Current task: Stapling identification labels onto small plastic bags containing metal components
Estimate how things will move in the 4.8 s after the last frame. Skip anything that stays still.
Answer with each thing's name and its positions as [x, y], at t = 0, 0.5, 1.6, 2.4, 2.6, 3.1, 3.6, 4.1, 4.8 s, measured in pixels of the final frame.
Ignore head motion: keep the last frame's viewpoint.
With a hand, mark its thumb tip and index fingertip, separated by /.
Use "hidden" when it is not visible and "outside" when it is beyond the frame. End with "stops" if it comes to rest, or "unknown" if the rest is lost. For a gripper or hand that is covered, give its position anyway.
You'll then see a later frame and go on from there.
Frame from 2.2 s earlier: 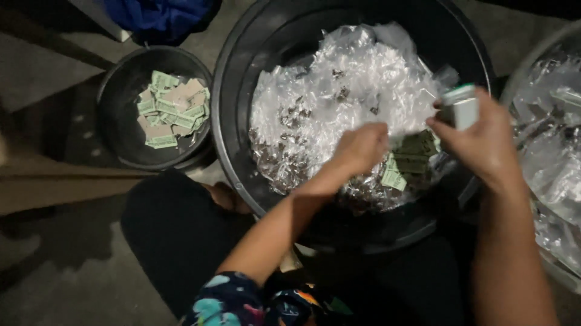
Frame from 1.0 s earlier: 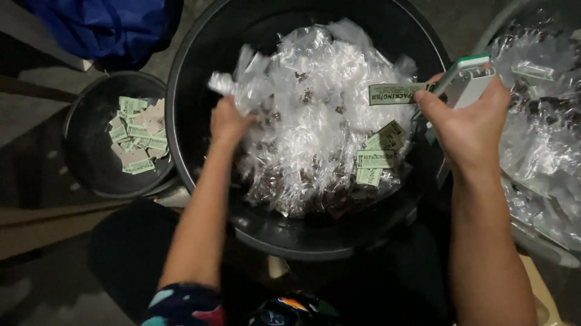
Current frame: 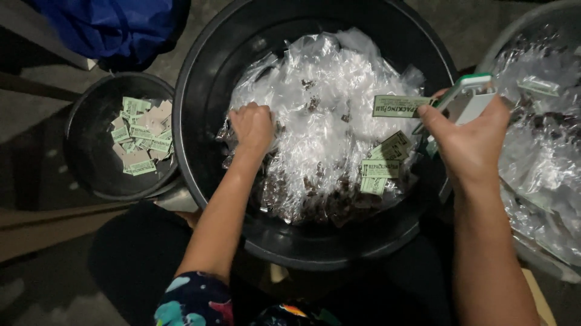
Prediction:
green and white stapler: [458, 104] [401, 107] [449, 110] [424, 101] [448, 100] [457, 101] [425, 103] [429, 87] [432, 104]
green printed label: [401, 106] [347, 118] [350, 123] [368, 139] [372, 111] [395, 98] [362, 110] [353, 86] [359, 110]
small clear bag of dark pieces: [250, 113] [300, 101] [343, 156] [365, 163] [368, 136] [380, 122] [359, 138] [351, 124] [343, 156]
small clear bag of dark pieces: hidden hidden hidden hidden hidden [250, 90] [299, 63] [350, 110] [341, 156]
left hand: [271, 114]/[266, 117] [303, 78]/[294, 89] [350, 132]/[346, 108] [365, 141]/[368, 134] [367, 122]/[372, 110] [253, 98]/[249, 94] [290, 67]/[284, 59] [352, 129]/[333, 103] [335, 129]/[343, 125]
right hand: [426, 113]/[442, 98] [366, 122]/[386, 102] [462, 82]/[448, 89] [443, 68]/[427, 84] [421, 98]/[422, 84] [424, 112]/[444, 87] [390, 117]/[411, 97] [382, 95]/[416, 73] [388, 113]/[417, 90]

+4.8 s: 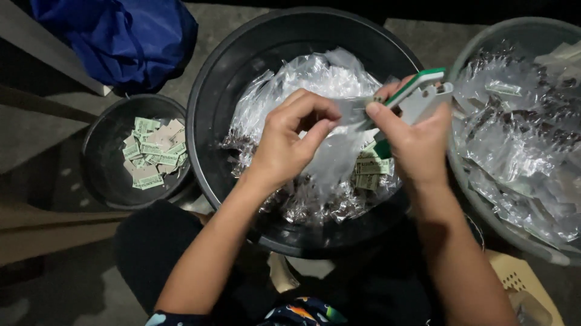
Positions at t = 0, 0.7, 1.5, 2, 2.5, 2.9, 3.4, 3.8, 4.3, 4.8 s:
green and white stapler: [410, 101] [359, 95] [443, 106] [397, 107] [414, 89] [416, 101] [436, 83] [400, 74] [386, 93] [412, 102]
green printed label: [350, 109] [373, 102] [394, 95] [345, 114] [344, 83] [343, 92] [341, 104] [358, 108] [350, 132] hidden
small clear bag of dark pieces: [338, 149] [336, 165] [378, 116] [343, 139] [339, 117] [343, 142] [334, 142] [351, 143] [353, 164] hidden
small clear bag of dark pieces: [336, 149] [336, 165] [378, 116] [343, 139] [339, 117] [343, 142] [334, 142] [351, 143] [353, 164] hidden
small clear bag of dark pieces: hidden hidden [253, 100] [295, 60] [349, 105] [340, 142] [331, 145] [349, 145] [351, 165] hidden
left hand: [330, 125]/[336, 121] [337, 141]/[332, 133] [256, 101]/[256, 101] [295, 68]/[287, 55] [346, 102]/[337, 65] [353, 115]/[374, 103] [338, 117]/[338, 94] [352, 123]/[353, 113] [359, 143]/[354, 127] [315, 135]/[307, 113]
right hand: [375, 111]/[397, 90] [347, 77]/[352, 97] [411, 116]/[432, 101] [370, 121]/[378, 107] [377, 95]/[400, 79] [379, 112]/[400, 93] [421, 64]/[422, 61] [398, 51]/[391, 73] [380, 64]/[381, 89] [426, 81]/[408, 98]

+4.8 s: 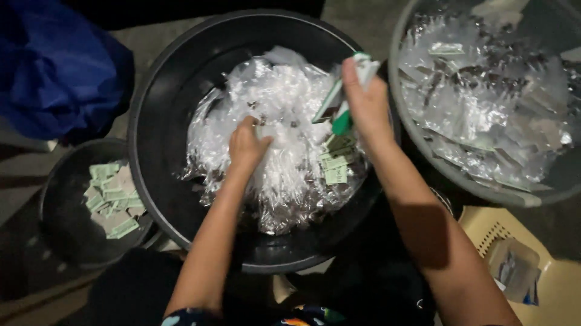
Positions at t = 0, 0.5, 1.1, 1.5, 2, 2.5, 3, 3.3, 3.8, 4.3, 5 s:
green and white stapler: [345, 91] [305, 129] [313, 201] [274, 199] [272, 199] [283, 198] [313, 179] [306, 175] [298, 214] [295, 222] [299, 223]
strip of staples: hidden hidden hidden hidden [511, 253] [523, 249] [500, 176] [378, 162] [318, 191] [322, 194] [323, 197]
left hand: [270, 140]/[256, 121] [259, 133]/[256, 128] [303, 175]/[314, 175] [266, 179]/[273, 173] [267, 180]/[273, 176] [282, 194]/[283, 185] [322, 183]/[313, 193] [312, 180]/[305, 195] [307, 207]/[314, 177] [307, 212]/[325, 184] [309, 209]/[324, 197]
right hand: [350, 68]/[341, 87] [316, 152]/[325, 117] [499, 230]/[497, 216] [492, 271]/[494, 257] [512, 258]/[512, 256] [532, 253]/[523, 243] [510, 189]/[505, 169] [384, 173]/[377, 157] [342, 183]/[322, 181] [337, 190]/[326, 188] [339, 192]/[333, 191]

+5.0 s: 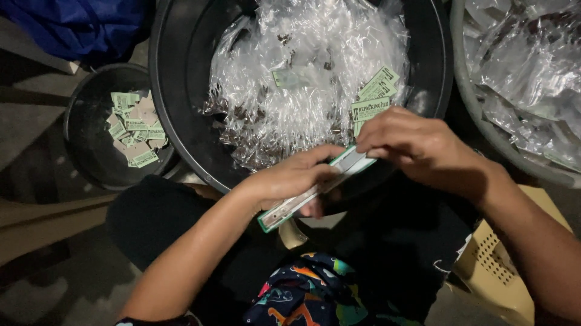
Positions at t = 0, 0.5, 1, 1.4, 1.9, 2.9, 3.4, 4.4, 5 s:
green and white stapler: [318, 186] [312, 186] [311, 182] [316, 171] [312, 164] [320, 139] [322, 138] [332, 125] [331, 128]
strip of staples: [350, 159] [346, 155] [343, 153] [350, 139] [345, 136] hidden hidden hidden hidden
left hand: [331, 172]/[350, 160] [330, 177]/[349, 154] [327, 173]/[349, 153] [329, 155]/[346, 149] [327, 152]/[340, 148] [334, 141]/[329, 112] [335, 139]/[330, 111] [342, 133]/[330, 105] [341, 132]/[330, 105]
right hand: [370, 156]/[363, 154] [370, 154]/[362, 155] [369, 151]/[354, 148] [373, 136]/[364, 134] [372, 133]/[353, 126] [335, 131]/[361, 89] [337, 126]/[351, 102] [341, 117]/[351, 110] [345, 118]/[352, 112]

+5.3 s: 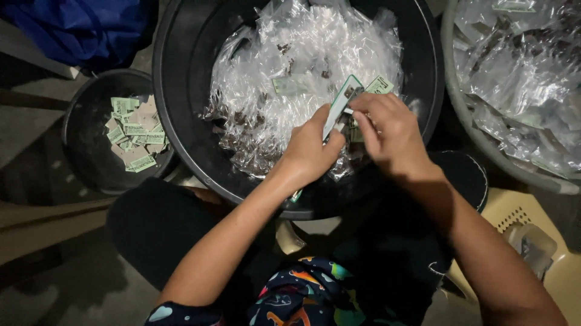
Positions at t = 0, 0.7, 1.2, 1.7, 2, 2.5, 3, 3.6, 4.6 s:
green and white stapler: [330, 129] [322, 130] [305, 129] [309, 79] [425, 38] [456, 14] [409, 39] [380, 46] [430, 15]
green printed label: [294, 85] [294, 85] hidden hidden hidden hidden [293, 70] [315, 52] [316, 62]
small clear bag of dark pieces: hidden hidden hidden hidden hidden hidden [296, 106] [311, 95] [313, 104]
small clear bag of dark pieces: hidden hidden hidden hidden hidden hidden [296, 106] [311, 95] [313, 104]
small clear bag of dark pieces: hidden hidden hidden hidden hidden hidden [296, 108] [311, 97] [311, 106]
strip of staples: [350, 110] [441, 114] [580, 262] hidden hidden hidden hidden hidden hidden
left hand: [340, 134]/[329, 109] [329, 129]/[331, 110] [308, 127]/[310, 111] [313, 110]/[314, 97] [408, 73]/[413, 16] [290, 86]/[257, 79] [299, 75]/[290, 66] [336, 61]/[311, 6] [324, 71]/[314, 43]
right hand: [353, 112]/[354, 113] [462, 114]/[457, 110] outside [576, 207]/outside [420, 108]/[372, 86] outside [387, 31]/[400, 24] [334, 65]/[361, 42] outside

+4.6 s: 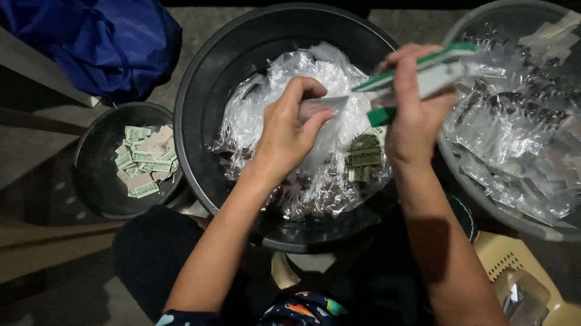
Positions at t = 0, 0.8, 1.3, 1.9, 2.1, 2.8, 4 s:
green and white stapler: [416, 80] [366, 76] [370, 108] [376, 105] [337, 125] [364, 113] hidden
green printed label: [323, 107] [331, 115] [325, 104] [327, 99] [310, 107] [328, 127] hidden
small clear bag of dark pieces: [320, 140] [335, 147] [323, 136] [323, 127] [316, 126] [320, 142] hidden
small clear bag of dark pieces: [320, 140] [335, 147] [323, 136] [323, 127] [316, 126] [320, 142] hidden
small clear bag of dark pieces: [318, 142] [335, 147] [323, 136] [323, 127] [316, 126] [316, 120] hidden
left hand: [329, 114]/[323, 92] [337, 125]/[333, 114] [316, 111]/[299, 99] [341, 136]/[298, 86] [331, 143]/[298, 91] [297, 114]/[302, 89] [349, 167]/[353, 151]
right hand: [398, 62]/[400, 58] [358, 53]/[353, 73] [341, 121]/[357, 111] [344, 116]/[356, 104] [326, 126]/[337, 113] [344, 132]/[354, 112] unknown

